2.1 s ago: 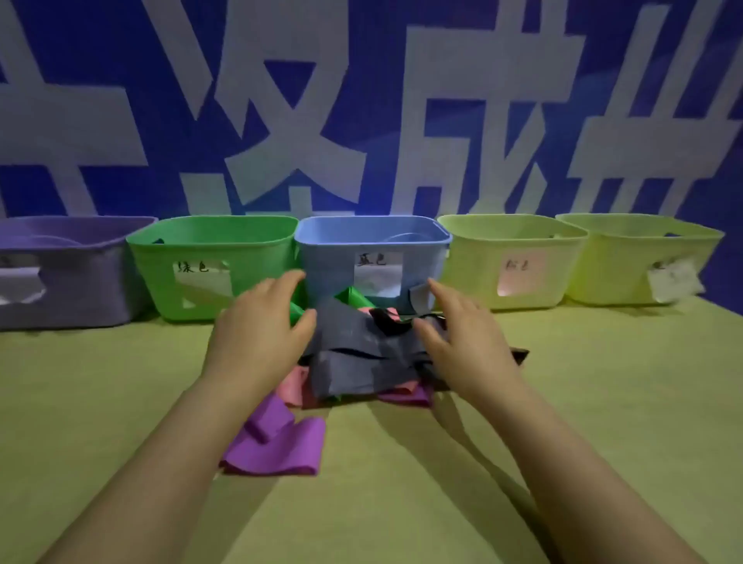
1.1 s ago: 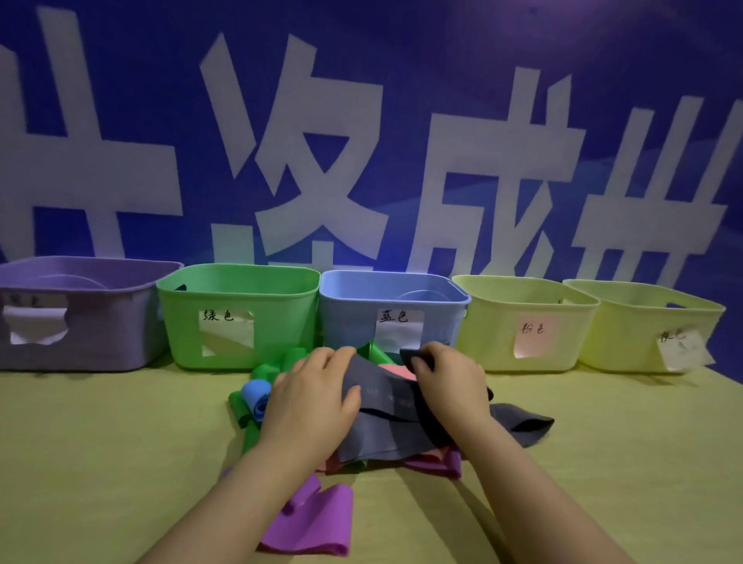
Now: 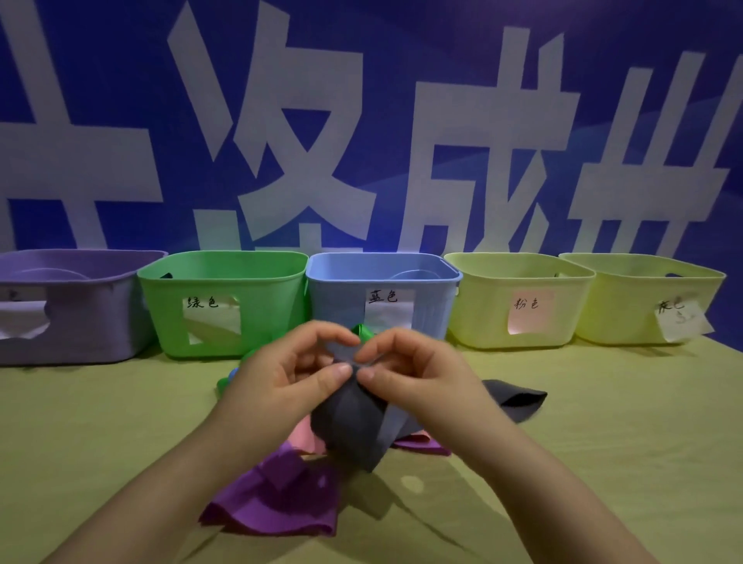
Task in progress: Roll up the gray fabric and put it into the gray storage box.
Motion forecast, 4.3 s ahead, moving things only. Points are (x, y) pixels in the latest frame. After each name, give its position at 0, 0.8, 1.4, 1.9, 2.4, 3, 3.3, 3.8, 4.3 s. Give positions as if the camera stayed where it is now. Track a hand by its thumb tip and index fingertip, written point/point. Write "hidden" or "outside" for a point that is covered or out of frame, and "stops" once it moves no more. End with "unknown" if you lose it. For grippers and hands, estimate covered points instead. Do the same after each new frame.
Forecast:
gray fabric band: (358, 416) (356, 444) (368, 443) (368, 445) (368, 437) (371, 416) (374, 409) (381, 419) (373, 423)
left hand: (359, 379)/(370, 344) (356, 407)/(371, 396) (374, 424)/(384, 392) (369, 415)/(374, 404) (372, 421)/(378, 399) (368, 392)/(376, 359) (399, 436)/(373, 352) (406, 445)/(400, 364) (411, 450)/(394, 372)
right hand: (353, 373)/(358, 365) (355, 420)/(367, 408) (371, 420)/(376, 429) (374, 426)/(371, 420) (370, 415)/(369, 437) (360, 406)/(377, 399) (364, 396)/(383, 397) (367, 410)/(377, 383) (374, 418)/(367, 406)

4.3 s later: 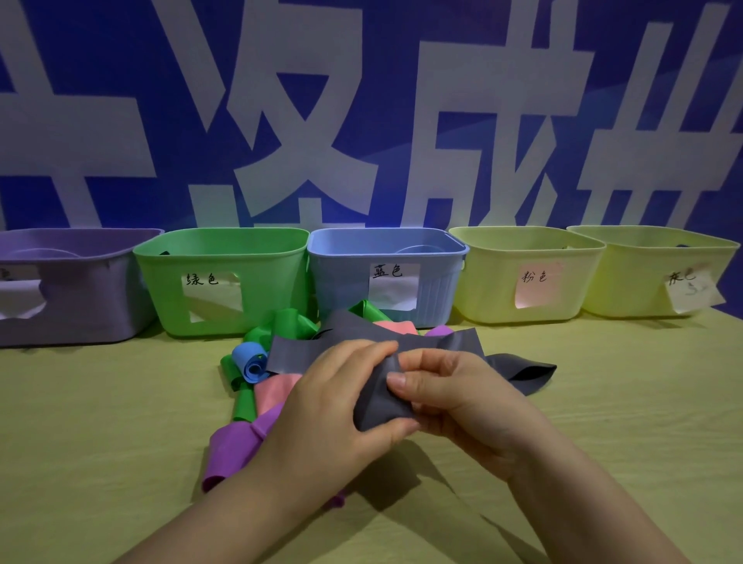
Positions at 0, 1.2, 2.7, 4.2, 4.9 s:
left hand: (422, 420)/(403, 343) (426, 432)/(418, 341) (420, 419)/(407, 363) (414, 416)/(410, 338) (414, 417)/(410, 356)
right hand: (384, 389)/(376, 378) (391, 385)/(376, 363) (389, 379)/(390, 350) (384, 383)/(381, 364) (379, 381)/(381, 348)

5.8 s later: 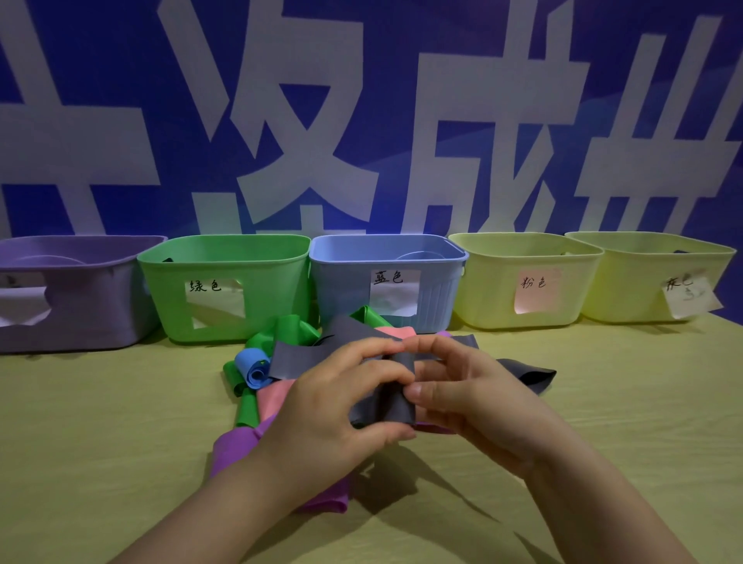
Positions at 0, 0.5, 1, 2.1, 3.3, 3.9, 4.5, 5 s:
gray fabric band: (390, 398) (392, 400) (387, 399) (387, 394) (396, 374) (383, 377) (371, 382) (364, 375)
left hand: (419, 426)/(418, 373) (418, 430)/(424, 347) (420, 435)/(400, 372) (423, 412)/(421, 353) (384, 372)/(413, 336) (380, 384)/(373, 348) (388, 419)/(376, 354) (386, 398)/(391, 348)
right hand: (398, 399)/(383, 352) (380, 391)/(385, 356) (371, 396)/(380, 364) (391, 377)/(376, 346) (402, 365)/(376, 343) (389, 368)/(374, 353) (382, 391)/(368, 362) (375, 390)/(349, 360)

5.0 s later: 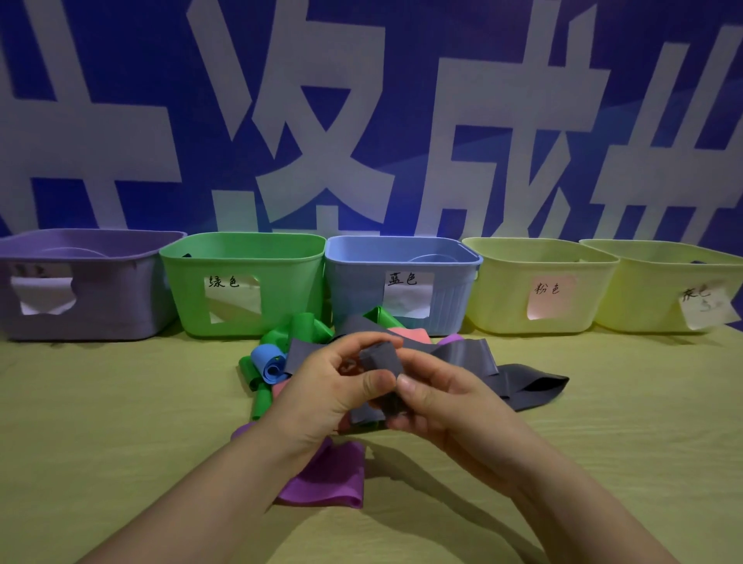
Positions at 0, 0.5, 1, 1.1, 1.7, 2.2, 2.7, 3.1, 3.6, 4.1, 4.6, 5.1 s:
gray fabric band: (382, 372) (374, 354) (127, 336) (65, 336) outside (60, 304) (380, 300) (601, 304) (703, 320) (717, 281) (720, 245) (698, 258)
yellow-green storage box labeled gray: (669, 285) (669, 285) (669, 285) (669, 285) (669, 285) (669, 285) (669, 285) (669, 285) (669, 285) (669, 285) (648, 287) (692, 311)
left hand: (408, 394)/(409, 347) (387, 363)/(388, 327) (104, 347)/(150, 307) (37, 343)/(93, 308) outside/(0, 293) (38, 294)/(74, 285) (385, 299)/(382, 287) (608, 300)/(606, 290) (707, 320)/(695, 307) (708, 285)/(705, 271) (647, 261)/(642, 263) (683, 276)/(673, 284)
right hand: (392, 388)/(366, 357) (372, 394)/(369, 341) (123, 374)/(141, 330) (56, 373)/(79, 327) outside (68, 323)/(72, 303) (380, 317)/(379, 294) (605, 317)/(600, 295) (705, 328)/(713, 309) (716, 289)/(728, 275) (726, 247)/(737, 236) (696, 258)/(702, 245)

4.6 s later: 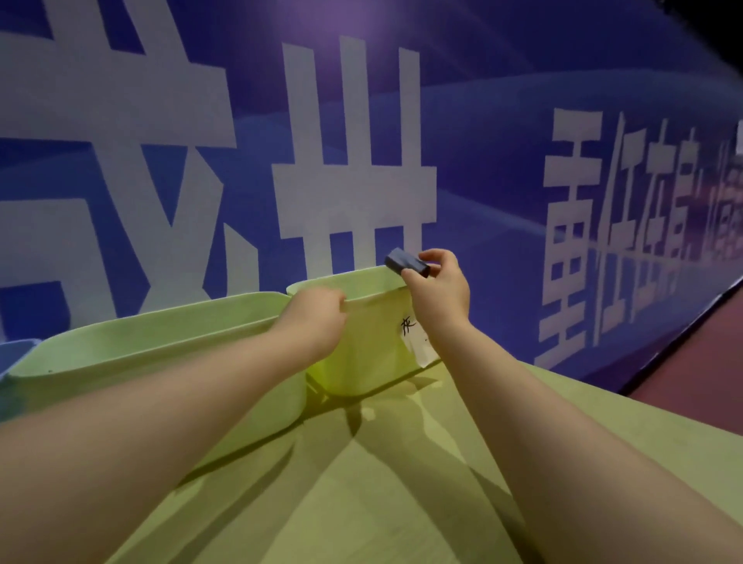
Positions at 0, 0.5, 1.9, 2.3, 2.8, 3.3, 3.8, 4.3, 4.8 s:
gray fabric band: (406, 263) (381, 286) hidden hidden hidden hidden hidden hidden hidden
yellow-green storage box labeled gray: (366, 331) (402, 356) (382, 330) (375, 327) stops
left hand: (342, 302)/(344, 304) (362, 316)/(357, 330) (376, 295)/(351, 276) (115, 310)/(112, 329) unknown
right hand: (410, 265)/(419, 249) (378, 287)/(381, 268) (431, 196)/(417, 198) (269, 228)/(261, 212) outside unknown

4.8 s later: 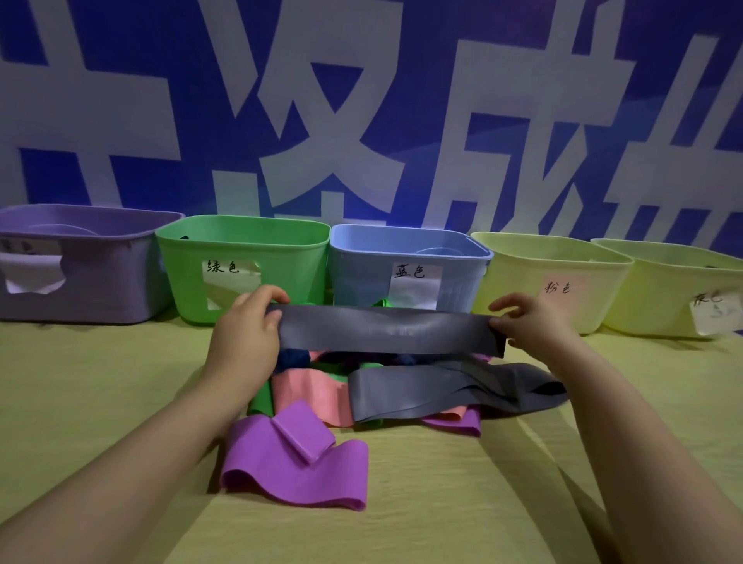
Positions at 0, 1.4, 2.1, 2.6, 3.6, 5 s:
gray fabric band: (389, 330) (368, 353) (358, 367) (363, 372) (375, 371) (371, 354)
left hand: (269, 308)/(280, 294) (361, 336)/(371, 315) (348, 340)/(358, 330) (351, 338)/(355, 340) (375, 340)/(371, 347) (385, 366)/(369, 319)
right hand: (487, 322)/(486, 313) (371, 331)/(371, 314) (358, 337)/(354, 326) (352, 348)/(351, 348) (368, 350)/(362, 361) (364, 340)/(364, 348)

